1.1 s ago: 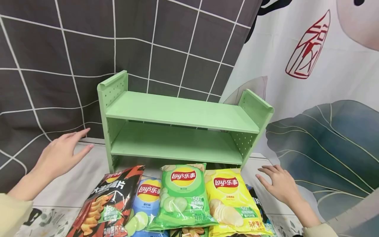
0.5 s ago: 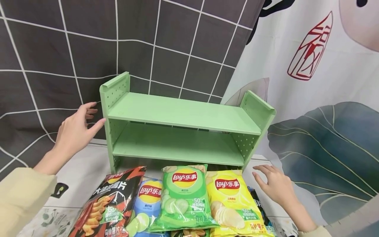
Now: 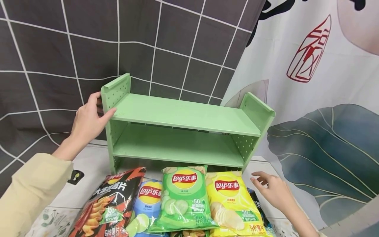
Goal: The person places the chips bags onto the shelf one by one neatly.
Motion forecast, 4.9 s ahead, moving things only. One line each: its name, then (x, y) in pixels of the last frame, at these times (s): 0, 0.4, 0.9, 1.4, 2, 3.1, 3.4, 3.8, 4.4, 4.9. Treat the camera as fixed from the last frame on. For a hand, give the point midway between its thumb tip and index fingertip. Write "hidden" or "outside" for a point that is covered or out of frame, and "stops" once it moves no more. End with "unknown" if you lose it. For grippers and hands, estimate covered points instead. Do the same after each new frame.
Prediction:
yellow Lay's chips bag: (233, 204) (233, 204) (233, 204) (233, 204) (232, 204) (232, 202) (232, 201) (234, 199) (236, 198) (240, 195)
right hand: (253, 178) (249, 178) (239, 192) (235, 215) (235, 226) (239, 219) (236, 218) (249, 211) (252, 211) (258, 211)

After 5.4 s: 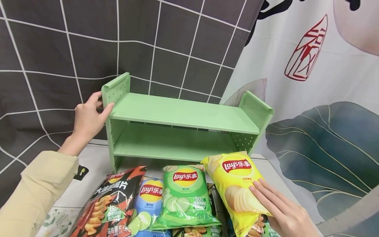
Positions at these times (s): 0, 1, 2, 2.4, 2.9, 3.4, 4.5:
yellow Lay's chips bag: (240, 186) (226, 170) (206, 142) (189, 132) (177, 121) (165, 116) (153, 111)
right hand: (263, 203) (252, 180) (233, 149) (214, 137) (202, 124) (189, 116) (170, 111)

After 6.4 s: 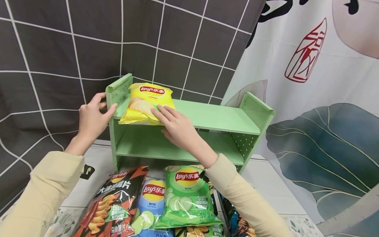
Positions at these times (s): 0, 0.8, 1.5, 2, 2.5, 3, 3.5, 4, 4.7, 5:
right hand: (159, 120) (159, 117) (158, 116) (156, 125) (165, 134) (175, 153) (182, 175) (188, 193) (190, 209) (190, 211)

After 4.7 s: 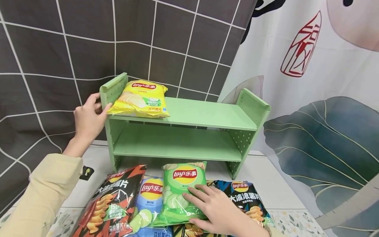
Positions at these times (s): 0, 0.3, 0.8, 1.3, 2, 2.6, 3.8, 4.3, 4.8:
green Lay's chips bag: (184, 194) (184, 194) (185, 194) (184, 194) (184, 188) (185, 186) (191, 185) (193, 184) (194, 183)
right hand: (187, 207) (187, 209) (188, 213) (190, 213) (196, 195) (200, 190) (213, 189) (216, 188) (218, 188)

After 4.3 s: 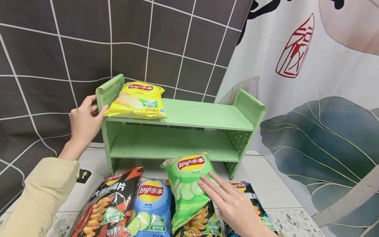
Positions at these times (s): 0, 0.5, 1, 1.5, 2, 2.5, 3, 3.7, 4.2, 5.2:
green Lay's chips bag: (191, 185) (192, 184) (197, 180) (202, 172) (201, 155) (201, 142) (203, 138) (203, 128) (200, 122) (196, 117)
right hand: (214, 188) (216, 188) (224, 186) (228, 181) (231, 164) (227, 149) (232, 145) (226, 133) (220, 126) (210, 126)

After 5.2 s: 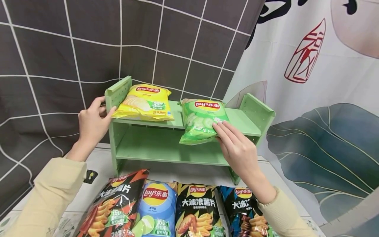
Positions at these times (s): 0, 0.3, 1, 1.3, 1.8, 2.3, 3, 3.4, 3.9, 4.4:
green Lay's chips bag: (204, 120) (202, 117) (201, 113) (201, 112) (201, 109) (199, 108) stops
right hand: (218, 130) (215, 130) (213, 128) (211, 127) (211, 123) (209, 121) (207, 119) (206, 119) (207, 121) (214, 129)

